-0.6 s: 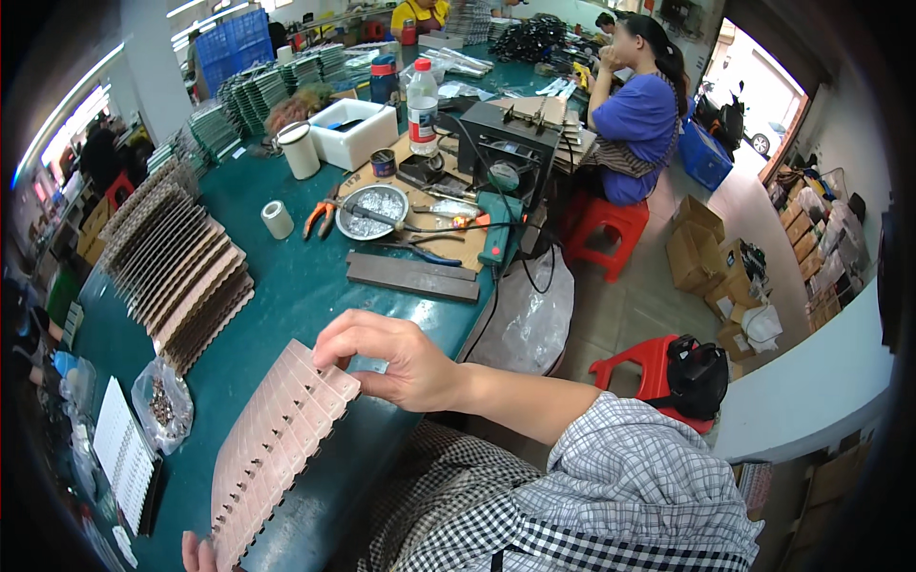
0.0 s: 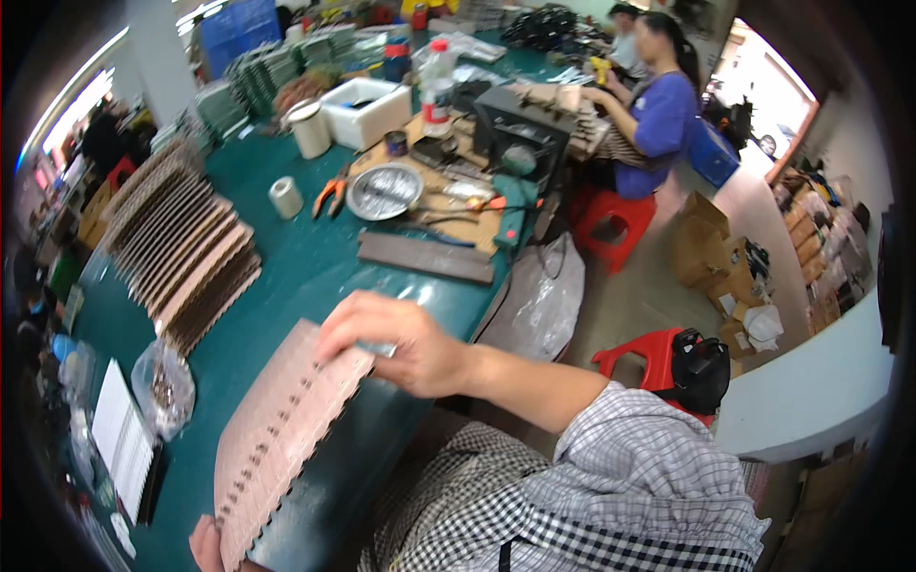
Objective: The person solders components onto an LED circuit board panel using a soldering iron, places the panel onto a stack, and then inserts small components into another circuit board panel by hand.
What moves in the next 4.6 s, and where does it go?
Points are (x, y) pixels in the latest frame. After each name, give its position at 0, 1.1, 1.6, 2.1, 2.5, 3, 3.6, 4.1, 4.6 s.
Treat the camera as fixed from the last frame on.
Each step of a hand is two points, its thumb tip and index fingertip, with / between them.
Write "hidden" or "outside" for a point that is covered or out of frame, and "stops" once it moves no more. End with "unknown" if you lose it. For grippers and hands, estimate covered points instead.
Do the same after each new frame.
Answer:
pink circuit board panel with switches: (278, 426) (275, 436) (263, 448) (266, 446) (266, 445) (269, 446) (271, 444) (279, 436) (282, 424)
left hand: (215, 528)/(205, 515) (241, 529)/(218, 525) (236, 522)/(218, 515) (255, 520)/(227, 506) (252, 515)/(229, 508) (271, 518)/(240, 500) (273, 521)/(240, 494) outside/(221, 467) (345, 558)/(267, 438)
right hand: (347, 368)/(329, 346) (353, 364)/(336, 350) (371, 364)/(330, 316) (383, 360)/(341, 285) stops

